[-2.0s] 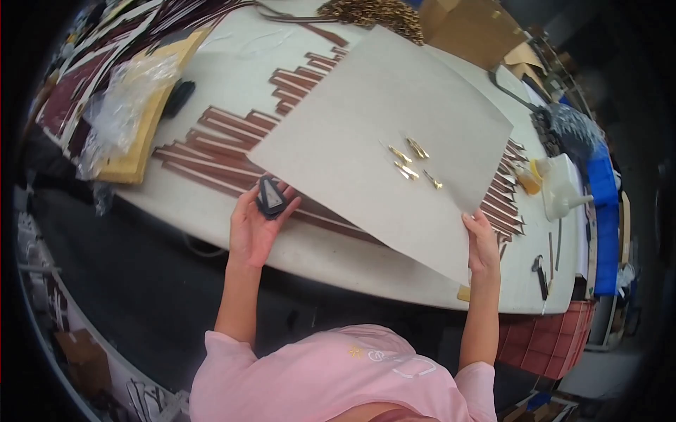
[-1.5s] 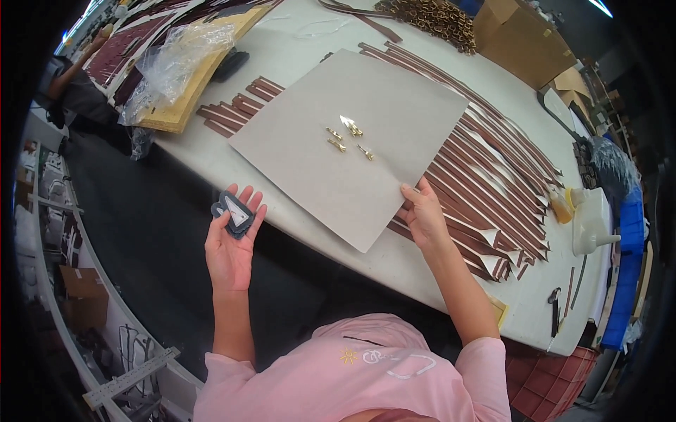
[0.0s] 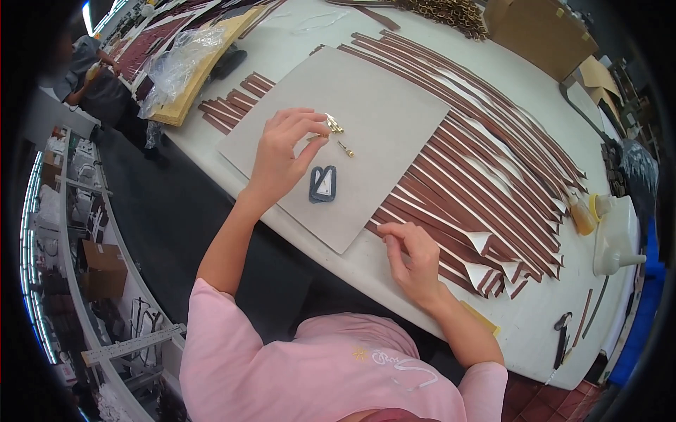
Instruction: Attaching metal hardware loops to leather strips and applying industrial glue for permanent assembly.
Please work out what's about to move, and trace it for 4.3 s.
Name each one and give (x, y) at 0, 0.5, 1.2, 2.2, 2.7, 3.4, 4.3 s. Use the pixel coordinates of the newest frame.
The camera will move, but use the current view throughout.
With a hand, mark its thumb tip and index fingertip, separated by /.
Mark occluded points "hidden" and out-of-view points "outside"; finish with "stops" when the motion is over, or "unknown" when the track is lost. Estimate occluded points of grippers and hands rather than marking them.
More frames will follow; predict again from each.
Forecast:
gold metal clasp: (320, 135) (473, 221) (467, 222) (455, 233) (397, 267) (393, 271) (418, 284)
left hand: (322, 144)/(327, 135) (486, 205)/(480, 200) (473, 204)/(466, 205) (449, 238)/(444, 245) (393, 260)/(390, 261) (384, 279)/(385, 265) (407, 271)/(416, 264)
right hand: (390, 237)/(387, 231) (469, 234)/(479, 220) (469, 240)/(480, 224) (454, 250)/(464, 242) (437, 273)/(439, 271) (415, 283)/(418, 270) (448, 279)/(425, 286)

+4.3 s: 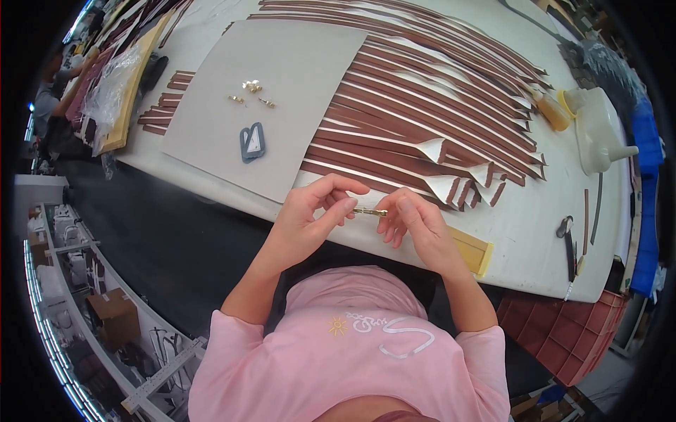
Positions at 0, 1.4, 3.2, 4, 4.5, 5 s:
gold metal clasp: (370, 212) (341, 193) (361, 182) (366, 196) (366, 197) (358, 194)
amber glue squeeze bottle: (552, 110) (565, 123) (578, 163) stops
left hand: (351, 201)/(361, 192) (324, 187)/(325, 182) (328, 182)/(341, 189) (358, 184)/(365, 196) (359, 186)/(364, 201) (326, 179)/(359, 198)
right hand: (401, 197)/(381, 214) (558, 134)/(573, 119) (383, 187)/(386, 218) (376, 197)/(377, 219) stops

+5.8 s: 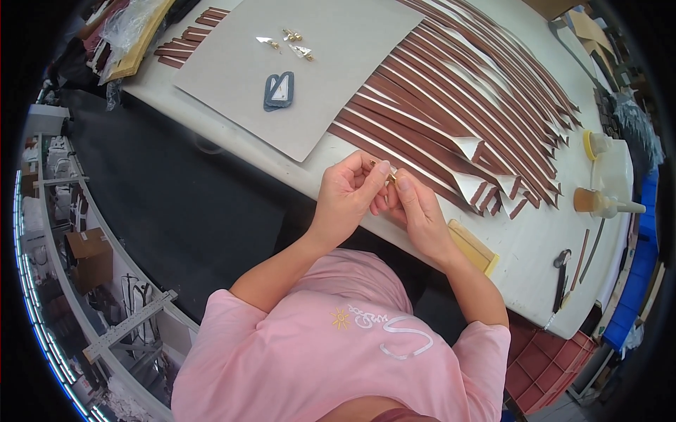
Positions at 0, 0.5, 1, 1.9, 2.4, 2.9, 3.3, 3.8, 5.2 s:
gold metal clasp: (390, 175) (382, 171) (380, 169) (379, 171) (375, 168) (383, 168) (390, 174) (382, 168) (383, 174)
left hand: (386, 167)/(386, 179) (347, 148)/(378, 176) (353, 150)/(375, 172) (350, 150)/(374, 173) (392, 166)/(387, 176) (381, 155)/(382, 172) (384, 155)/(385, 174) (349, 143)/(381, 173) (365, 157)/(355, 163)

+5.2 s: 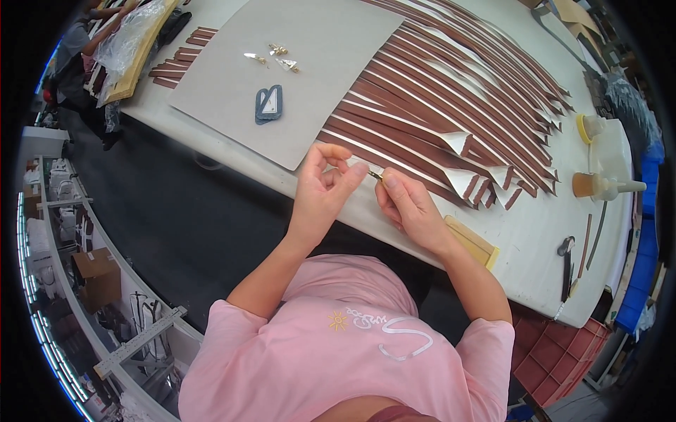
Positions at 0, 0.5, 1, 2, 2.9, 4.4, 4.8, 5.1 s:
left hand: (354, 159)/(345, 166) (373, 156)/(375, 171) (354, 163)/(354, 173) (351, 164)/(361, 180) (320, 176)/(321, 194) (341, 177)/(335, 203) (345, 178)/(343, 200) (335, 168)/(337, 183)
right hand: (389, 177)/(386, 205) (390, 171)/(389, 199) (376, 182)/(375, 204) (381, 181)/(381, 204) (392, 173)/(392, 205) (386, 177)/(388, 208) stops

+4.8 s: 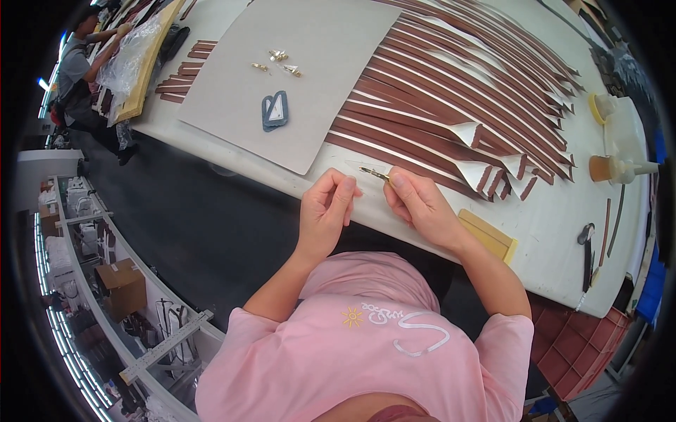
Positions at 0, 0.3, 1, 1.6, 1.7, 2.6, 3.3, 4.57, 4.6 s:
left hand: (355, 181)/(355, 202) (344, 171)/(347, 185) (379, 161)/(381, 175) (337, 158)/(369, 167) (327, 163)/(345, 156) (361, 187)/(356, 193) (375, 200)/(362, 211) (378, 172)/(375, 174) (377, 171)/(375, 174)

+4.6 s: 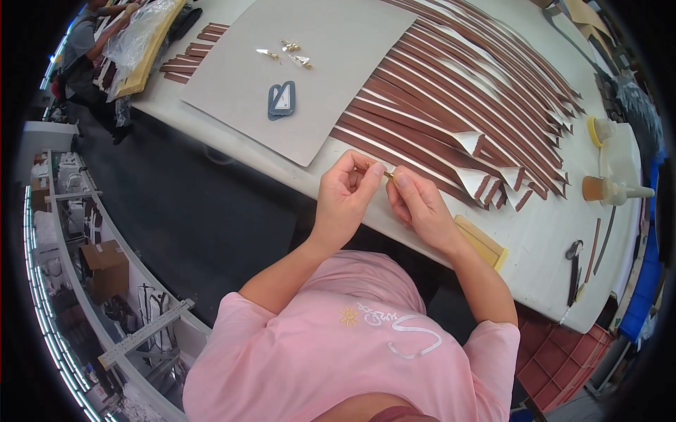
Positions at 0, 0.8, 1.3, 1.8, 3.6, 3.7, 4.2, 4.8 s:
gold metal clasp: (387, 174) (381, 170) (386, 176) (380, 173) (393, 178) (386, 177) (386, 151) (395, 135)
left hand: (380, 170)/(377, 173) (348, 154)/(381, 167) (383, 169)/(382, 174) (356, 157)/(382, 175) (385, 173)/(380, 175) (377, 170)/(376, 177) (304, 126)/(313, 129) (325, 123)/(336, 111)
right hand: (400, 173)/(400, 203) (401, 174)/(398, 204) (400, 174)/(400, 204) (401, 173)/(401, 205) (401, 177)/(399, 206) (400, 177)/(398, 206) (406, 158)/(400, 187) (422, 137)/(411, 174)

